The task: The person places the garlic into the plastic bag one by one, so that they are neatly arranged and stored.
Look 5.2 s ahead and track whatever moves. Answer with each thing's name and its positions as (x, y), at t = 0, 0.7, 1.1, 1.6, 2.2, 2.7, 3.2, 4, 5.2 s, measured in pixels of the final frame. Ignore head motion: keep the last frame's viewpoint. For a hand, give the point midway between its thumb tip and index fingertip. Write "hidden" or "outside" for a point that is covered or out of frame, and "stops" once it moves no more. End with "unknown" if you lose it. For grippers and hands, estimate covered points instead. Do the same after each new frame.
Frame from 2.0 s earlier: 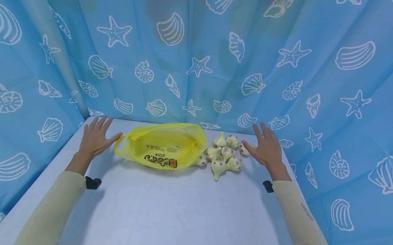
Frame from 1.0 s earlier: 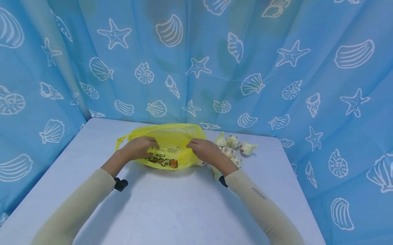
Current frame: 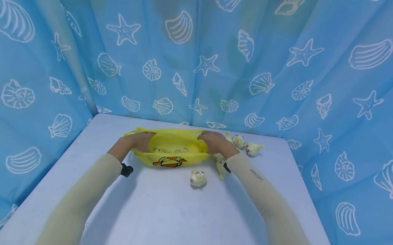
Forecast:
left hand: (162, 142) (162, 141) (155, 143) (167, 148) (159, 142) (159, 144) (159, 144) (160, 144) (143, 128)
right hand: (205, 143) (199, 145) (200, 146) (205, 144) (206, 145) (204, 142) (235, 123) (259, 142) (255, 146)

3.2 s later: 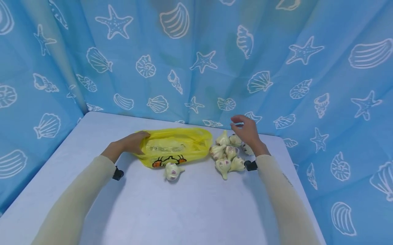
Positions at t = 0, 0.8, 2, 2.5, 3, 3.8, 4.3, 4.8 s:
white garlic bulb: (247, 150) (249, 148) (249, 148) (250, 147) (249, 136) (199, 121) (170, 125) (158, 135)
left hand: (154, 144) (155, 144) (138, 127) (138, 127) (137, 126) (137, 125) stops
right hand: (232, 122) (256, 141) (252, 145) (252, 145) (249, 134) (202, 120) (173, 125) (161, 134)

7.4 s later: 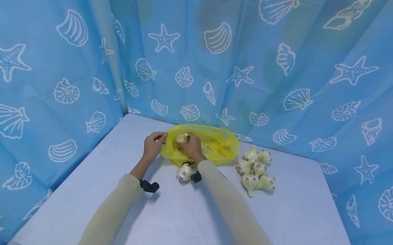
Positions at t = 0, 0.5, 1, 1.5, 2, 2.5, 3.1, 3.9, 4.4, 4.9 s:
yellow plastic bag: (200, 145) (200, 145) (198, 146) (200, 145) (202, 146) (204, 148) (206, 149) (199, 152) (201, 154) (201, 155)
white garlic bulb: (182, 140) (182, 141) (195, 148) stops
white garlic bulb: (185, 173) (185, 173) (185, 173) (185, 173) (185, 173) (185, 173) (185, 175) (200, 185) (213, 189) (209, 187)
left hand: (172, 133) (171, 133) (174, 132) (177, 135) (177, 137) (179, 137) (181, 135) (174, 133) (178, 135) (171, 129)
right hand: (185, 138) (187, 138) (195, 136) (206, 147) (201, 166) (195, 177) (197, 174) (211, 178) (217, 178) (213, 183)

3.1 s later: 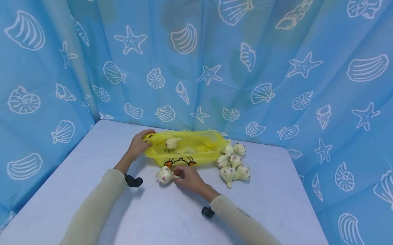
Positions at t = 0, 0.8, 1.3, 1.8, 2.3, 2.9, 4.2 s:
yellow plastic bag: (184, 148) (178, 152) stops
white garlic bulb: (165, 176) (180, 183) (193, 185) (189, 184) (190, 184) (190, 185) (188, 154)
left hand: (158, 136) (151, 135) (155, 137) (148, 131) (142, 133) (140, 134) (143, 136)
right hand: (177, 173) (191, 174) (196, 174) (193, 179) (192, 181) (193, 182) (192, 153)

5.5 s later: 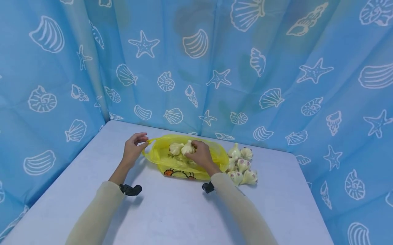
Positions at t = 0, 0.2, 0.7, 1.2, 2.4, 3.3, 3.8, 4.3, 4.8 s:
white garlic bulb: (188, 149) (186, 148) (184, 146) stops
right hand: (190, 148) (189, 146) (187, 147) (188, 144) (185, 145) (194, 139) (217, 135) (236, 138) (238, 145)

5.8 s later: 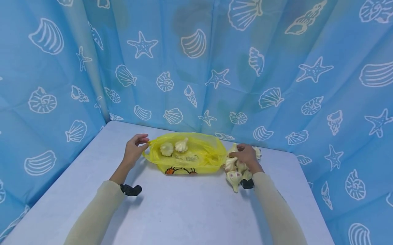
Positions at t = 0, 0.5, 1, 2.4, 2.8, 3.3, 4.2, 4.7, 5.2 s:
white garlic bulb: (233, 152) (234, 152) (234, 150) (216, 137) (206, 141) (199, 144) (194, 145) stops
right hand: (235, 149) (233, 153) (235, 150) (218, 137) (208, 140) (201, 143) (197, 144) (197, 145) (196, 147)

